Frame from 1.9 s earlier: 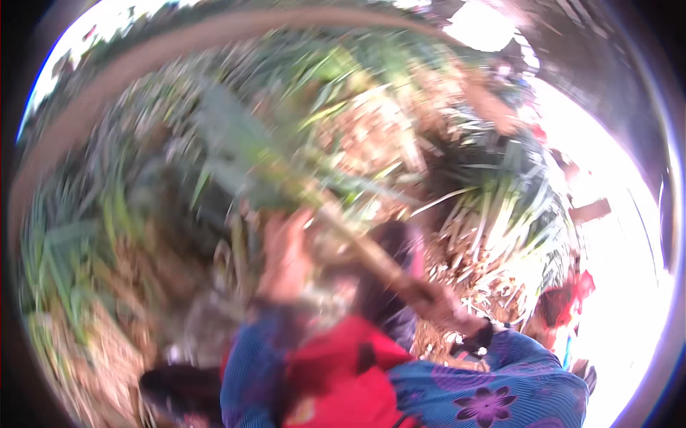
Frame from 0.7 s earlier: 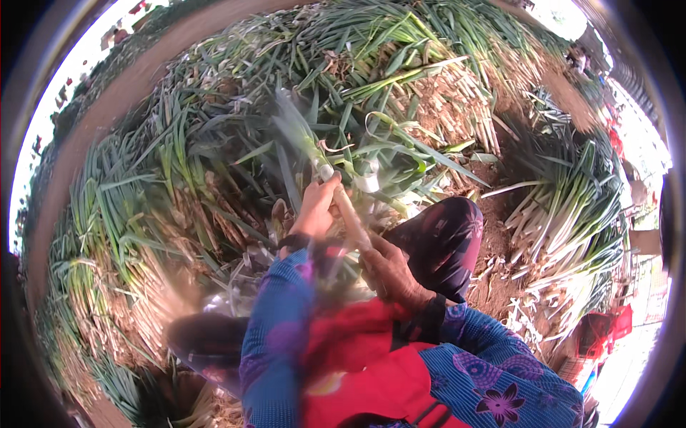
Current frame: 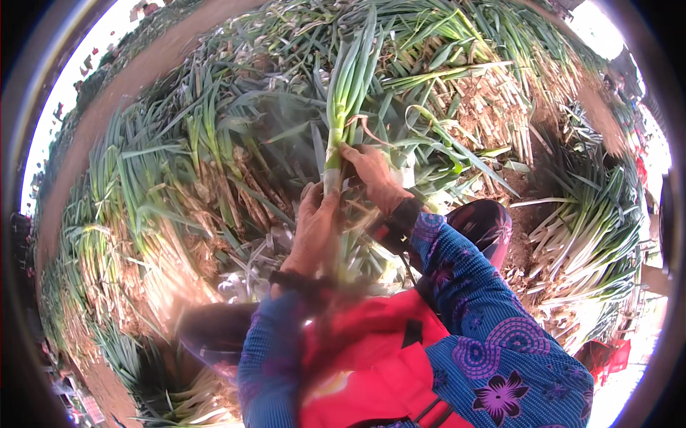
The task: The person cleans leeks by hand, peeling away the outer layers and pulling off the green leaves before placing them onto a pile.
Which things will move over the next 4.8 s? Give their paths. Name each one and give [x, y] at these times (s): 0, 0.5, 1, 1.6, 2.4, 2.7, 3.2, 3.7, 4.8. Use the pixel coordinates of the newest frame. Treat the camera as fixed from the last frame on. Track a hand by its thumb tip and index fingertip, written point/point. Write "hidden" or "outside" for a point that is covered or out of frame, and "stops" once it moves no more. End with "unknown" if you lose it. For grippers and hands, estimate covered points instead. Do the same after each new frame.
long leek with green leaves: [333, 171] [341, 187] [319, 194] [339, 200] [331, 204] [373, 172] [378, 145] [387, 139] [401, 136]
wilted outer leek layer: hidden [377, 206] [460, 181] hidden hidden hidden hidden hidden hidden
left hand: [333, 190]/[337, 183] [334, 187]/[342, 190] [311, 203]/[318, 207] [330, 231]/[336, 226] [328, 232]/[338, 227] [352, 207]/[353, 195] [364, 170]/[358, 164] [361, 165]/[350, 165] [323, 165]/[322, 164]
right hand: [344, 146]/[338, 156] [389, 204]/[377, 207] [490, 154]/[494, 152] [374, 169]/[378, 177] [412, 137]/[400, 146] [399, 115]/[380, 120] [384, 120]/[377, 123] [389, 118]/[384, 121] [412, 118]/[407, 122]

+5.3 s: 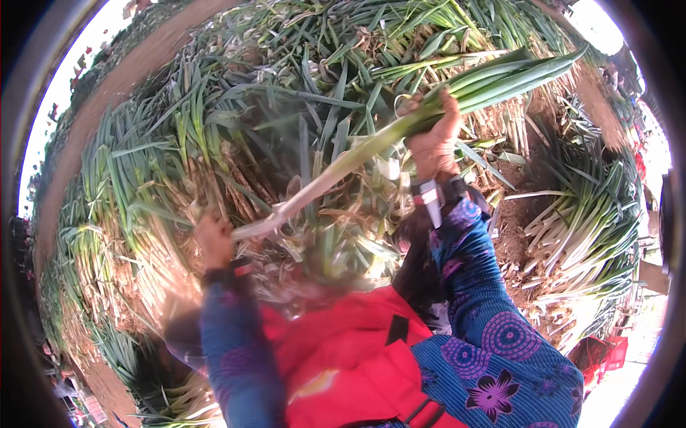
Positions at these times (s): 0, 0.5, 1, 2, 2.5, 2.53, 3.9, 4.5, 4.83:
long leek with green leaves: [381, 140] [371, 131] [388, 138] [389, 149] [382, 120] [383, 119] [382, 141] [334, 132] [339, 150]
left hand: [214, 216]/[213, 209] [333, 199]/[323, 176] [352, 198]/[344, 192] [199, 255]/[204, 255] [196, 255]/[206, 249] [213, 254]/[225, 246] [302, 237]/[295, 216] [327, 169]/[311, 143] [333, 180]/[337, 171]
right hand: [442, 87]/[428, 90] [412, 74]/[387, 77] [415, 85]/[388, 84] [478, 75]/[447, 68] [473, 84]/[454, 82] [465, 82]/[446, 80] [474, 80]/[435, 66] [387, 79]/[355, 78] [376, 82]/[345, 82]

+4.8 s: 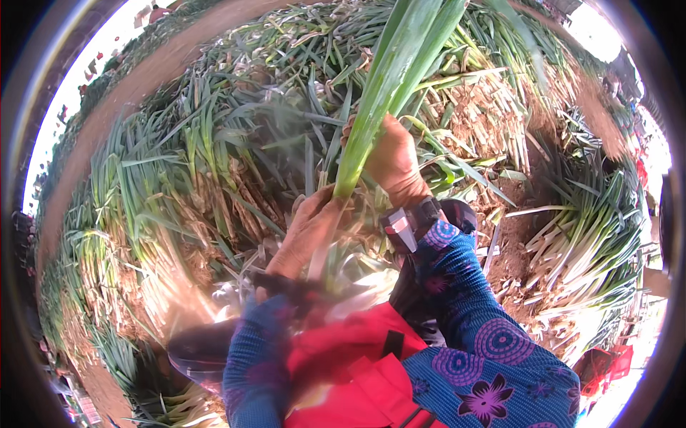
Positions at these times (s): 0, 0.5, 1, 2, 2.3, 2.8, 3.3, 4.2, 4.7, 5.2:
long leek with green leaves: [352, 171] [343, 158] [346, 163] [371, 190] [376, 212] [426, 172] [398, 157] [408, 164] [415, 161] [387, 159]
green leek leaf with white sheath: hidden hidden hidden [340, 180] [315, 191] [229, 235] hidden hidden hidden hidden
left hand: [345, 199]/[349, 191] [338, 179]/[330, 166] [342, 186]/[334, 168] [332, 194]/[342, 196] [289, 212]/[299, 214] [207, 259]/[204, 258] [357, 222]/[352, 195] [203, 255]/[208, 254] [251, 231]/[242, 217] [327, 233]/[317, 216]
right hand: [387, 109]/[359, 108] [367, 124]/[357, 118] [360, 132]/[357, 128] [416, 120]/[385, 133] [448, 137]/[432, 152] [504, 108]/[490, 100] [450, 98]/[428, 97] [473, 113]/[458, 110] [485, 109]/[464, 101] [453, 107]/[425, 96]

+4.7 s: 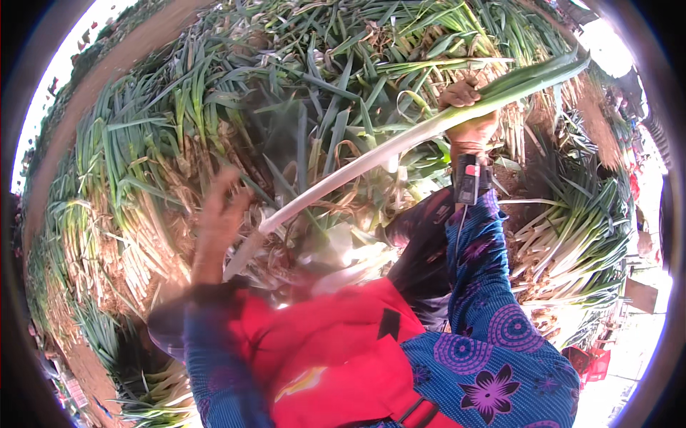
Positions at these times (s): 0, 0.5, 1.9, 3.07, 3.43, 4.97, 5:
long leek with green leaves: [420, 133] [393, 127] [365, 128] [154, 267] [111, 351] hidden hidden
left hand: [239, 195]/[230, 180] [322, 200]/[312, 181] [234, 266]/[230, 253] [218, 375]/[214, 368] [196, 395]/[191, 382] [105, 244]/[113, 230] [109, 239]/[117, 227]
right hand: [497, 91]/[478, 79] [465, 84]/[437, 69] [435, 80]/[397, 76] [135, 156]/[130, 180] [74, 317]/[79, 326] [305, 182]/[302, 187] [300, 185]/[296, 190]

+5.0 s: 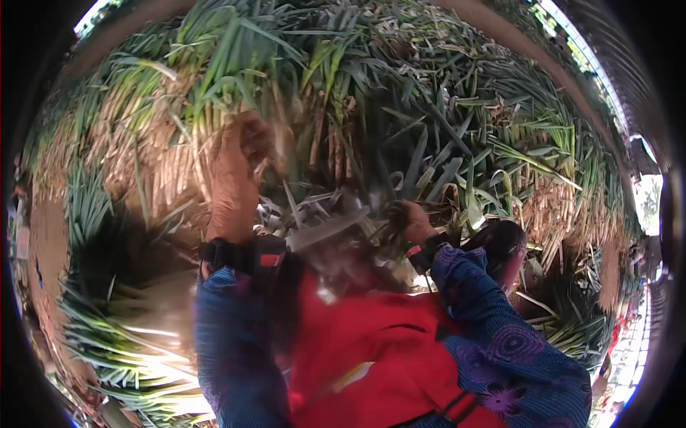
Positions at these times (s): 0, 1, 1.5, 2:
leek with brownish outer skin: hidden [362, 129] [364, 142] [374, 174]
left hand: [232, 123]/[247, 117] [313, 124]/[320, 128] [336, 123]/[341, 126] [372, 157]/[368, 163]
right hand: [399, 198]/[395, 201] [370, 154]/[361, 159] [365, 182]/[355, 184] [379, 216]/[370, 219]

